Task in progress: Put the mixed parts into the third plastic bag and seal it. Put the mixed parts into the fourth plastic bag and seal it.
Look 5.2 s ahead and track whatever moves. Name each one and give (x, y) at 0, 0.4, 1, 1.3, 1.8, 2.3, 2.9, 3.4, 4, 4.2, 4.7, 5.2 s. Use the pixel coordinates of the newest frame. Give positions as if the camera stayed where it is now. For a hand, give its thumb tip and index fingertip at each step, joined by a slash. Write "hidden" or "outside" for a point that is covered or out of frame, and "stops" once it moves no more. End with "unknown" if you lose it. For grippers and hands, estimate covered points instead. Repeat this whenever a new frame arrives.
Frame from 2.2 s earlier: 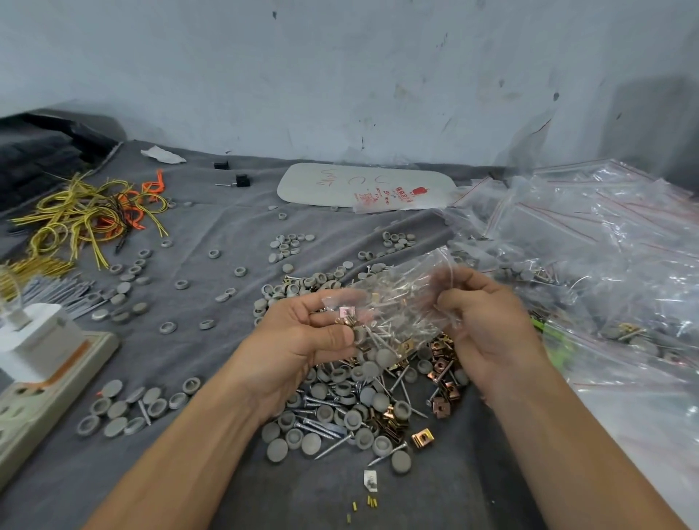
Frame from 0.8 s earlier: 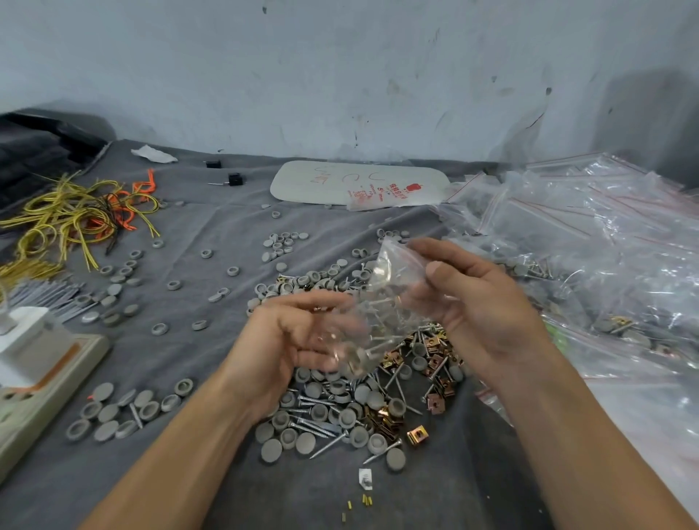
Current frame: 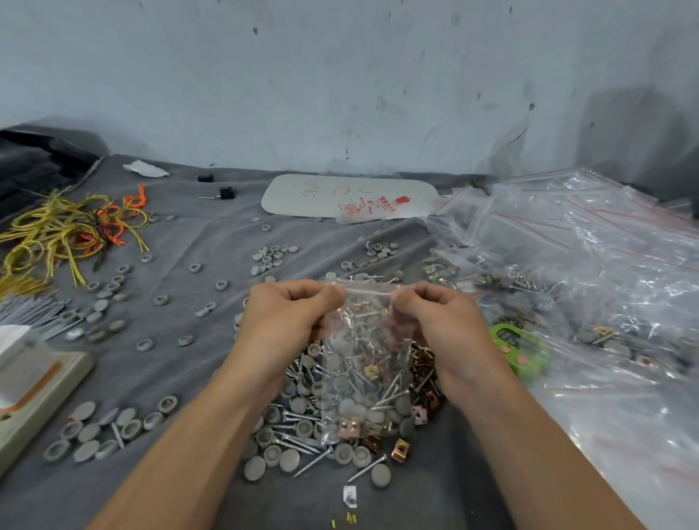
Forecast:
clear zip bag of mixed parts: (366, 363) (360, 367) (357, 377) (359, 382) (358, 375) (358, 376) (346, 364) (410, 278) (607, 298) (606, 309) (668, 319) (642, 324)
clear zip bag with red strip: hidden hidden hidden hidden hidden hidden hidden hidden hidden hidden (551, 439) (493, 468)
left hand: (343, 291)/(344, 300) (332, 302)/(333, 309) (345, 303)/(348, 305) (353, 309)/(359, 307) (337, 302)/(335, 314) (346, 295)/(350, 310) (308, 275)/(328, 306) (377, 301)/(391, 318) (583, 316)/(583, 300) (620, 387)/(623, 363) (565, 438)/(566, 435) (487, 381)/(509, 396)
right hand: (387, 298)/(382, 303) (380, 301)/(381, 315) (369, 308)/(368, 314) (358, 310)/(353, 312) (378, 302)/(373, 308) (369, 293)/(364, 314) (358, 346)/(342, 344) (404, 339)/(411, 308) (614, 296)/(590, 270) (574, 314)/(557, 279) (604, 347)/(573, 317) (573, 418)/(553, 413)

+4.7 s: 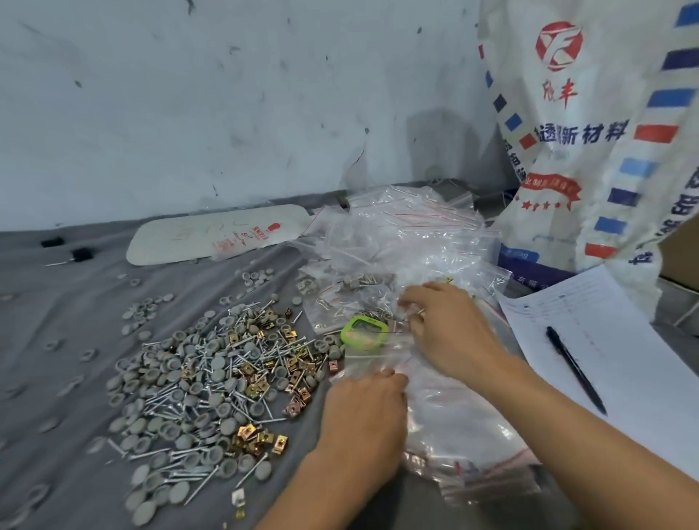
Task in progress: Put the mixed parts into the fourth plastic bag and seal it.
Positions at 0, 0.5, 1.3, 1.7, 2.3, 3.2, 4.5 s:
clear zip bag with red strip: (388, 393) (348, 430) (234, 382) (207, 430) (126, 446) (175, 404) (122, 434)
left hand: (394, 389)/(398, 387) (319, 369)/(343, 374) (210, 373)/(229, 358) (167, 420)/(198, 387) (154, 421)/(129, 429) (222, 433)/(207, 364) (151, 443)/(138, 385)
right hand: (413, 316)/(394, 300) (401, 373)/(391, 374) (222, 363)/(251, 348) (216, 433)/(173, 414) (80, 488)/(125, 461) (202, 407)/(207, 406) (185, 460)/(174, 450)

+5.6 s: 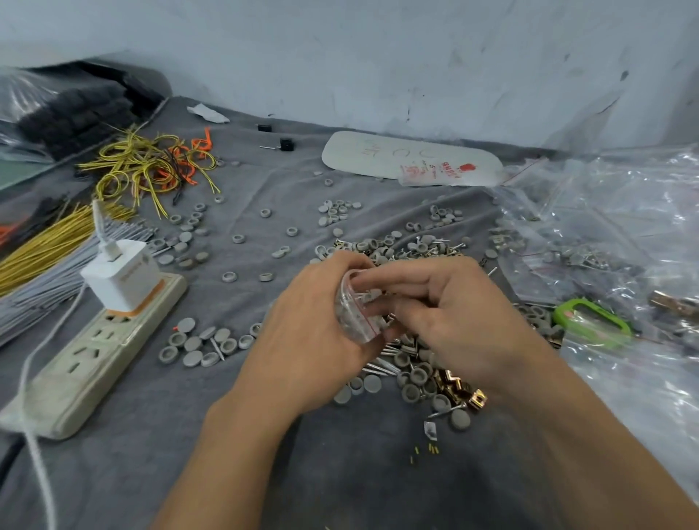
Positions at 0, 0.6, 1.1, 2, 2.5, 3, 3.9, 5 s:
clear zip bag with red strip: (352, 306) (350, 318) (356, 312) (337, 297) (355, 312) (343, 283) (375, 316) (413, 283)
left hand: (396, 334)/(382, 273) (357, 333)/(376, 286) (359, 331)/(381, 276) (339, 308)/(353, 268) (361, 340)/(379, 270) (365, 297)/(351, 242) (392, 346)/(408, 271) (378, 309)/(384, 291)
right hand: (397, 309)/(352, 291) (381, 366)/(379, 361) (440, 317)/(441, 326) (400, 361)/(386, 338) (421, 299)/(415, 313) (390, 331)/(380, 330) (368, 313)/(367, 336) (435, 309)/(420, 262)

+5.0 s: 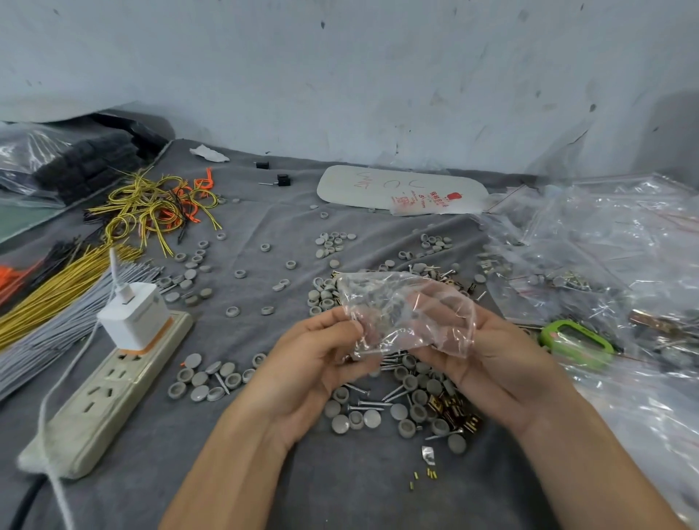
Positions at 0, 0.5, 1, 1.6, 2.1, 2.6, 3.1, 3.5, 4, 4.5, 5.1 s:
clear zip bag with red strip: (404, 314) (408, 319) (400, 315) (385, 350) (360, 325) (374, 329) (387, 339) (354, 344) (370, 348) (391, 350) (333, 305)
left hand: (373, 339)/(378, 322) (366, 359)/(364, 316) (351, 342)/(345, 307) (392, 367)/(400, 281) (359, 354)/(362, 285) (379, 361)/(374, 287) (410, 365)/(396, 282) (276, 301)/(274, 276) (303, 343)/(317, 324) (382, 394)/(403, 293) (368, 325)/(336, 274)
right hand: (426, 337)/(410, 294) (441, 336)/(431, 305) (437, 331)/(423, 300) (394, 342)/(370, 329) (390, 396)/(381, 386) (421, 357)/(400, 361) (377, 328)/(372, 322) (375, 359)/(365, 323) (395, 368)/(377, 320) (392, 359)/(373, 340) (366, 398)/(365, 401)

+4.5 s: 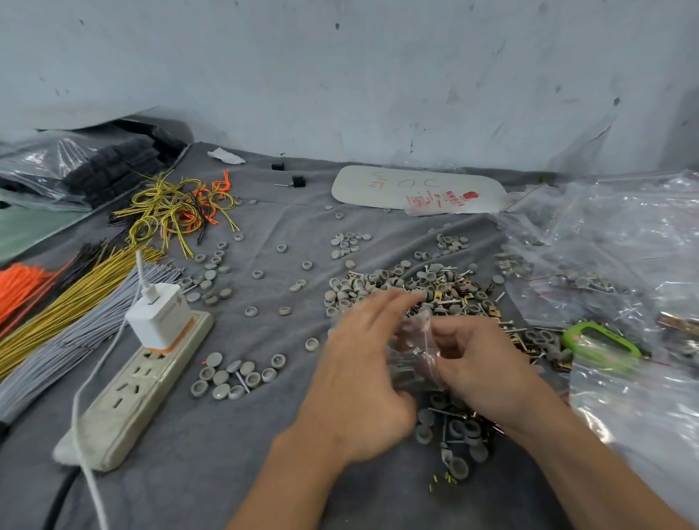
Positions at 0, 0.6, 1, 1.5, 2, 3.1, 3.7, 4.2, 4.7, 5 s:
clear zip bag with red strip: (410, 352) (352, 307) (368, 313) (388, 325) (400, 343) (391, 332) (400, 349) (408, 336) (418, 342) (417, 341)
left hand: (401, 396)/(422, 295) (386, 326)/(354, 276) (394, 335)/(372, 284) (397, 355)/(392, 289) (411, 366)/(409, 294) (406, 345)/(400, 287) (411, 369)/(419, 309) (413, 357)/(407, 313) (419, 370)/(414, 309) (417, 368)/(410, 305)
right hand: (410, 361)/(391, 341) (384, 399)/(383, 402) (428, 383)/(419, 374) (411, 395)/(399, 380) (402, 338)/(384, 331) (437, 323)/(429, 325) (396, 357)/(378, 345) (490, 306)/(479, 287) (496, 342)/(479, 338) (503, 326)/(488, 328)

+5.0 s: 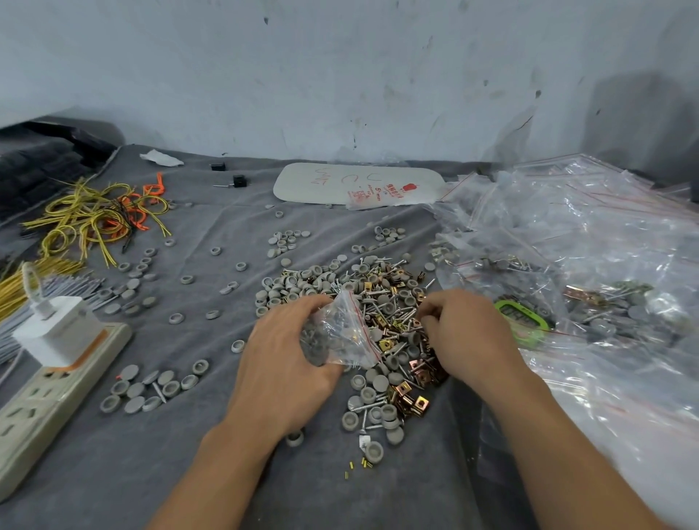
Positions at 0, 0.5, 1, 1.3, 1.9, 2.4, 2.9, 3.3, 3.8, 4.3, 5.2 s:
right hand: (427, 311)/(413, 314) (381, 338)/(381, 339) (392, 320)/(385, 321) (393, 330)/(394, 326) (386, 332)/(374, 319) (390, 327)/(381, 330) (385, 317)/(380, 342) (388, 322)/(383, 327) (384, 318)/(400, 349) (379, 314)/(377, 335) (396, 349)/(365, 334)

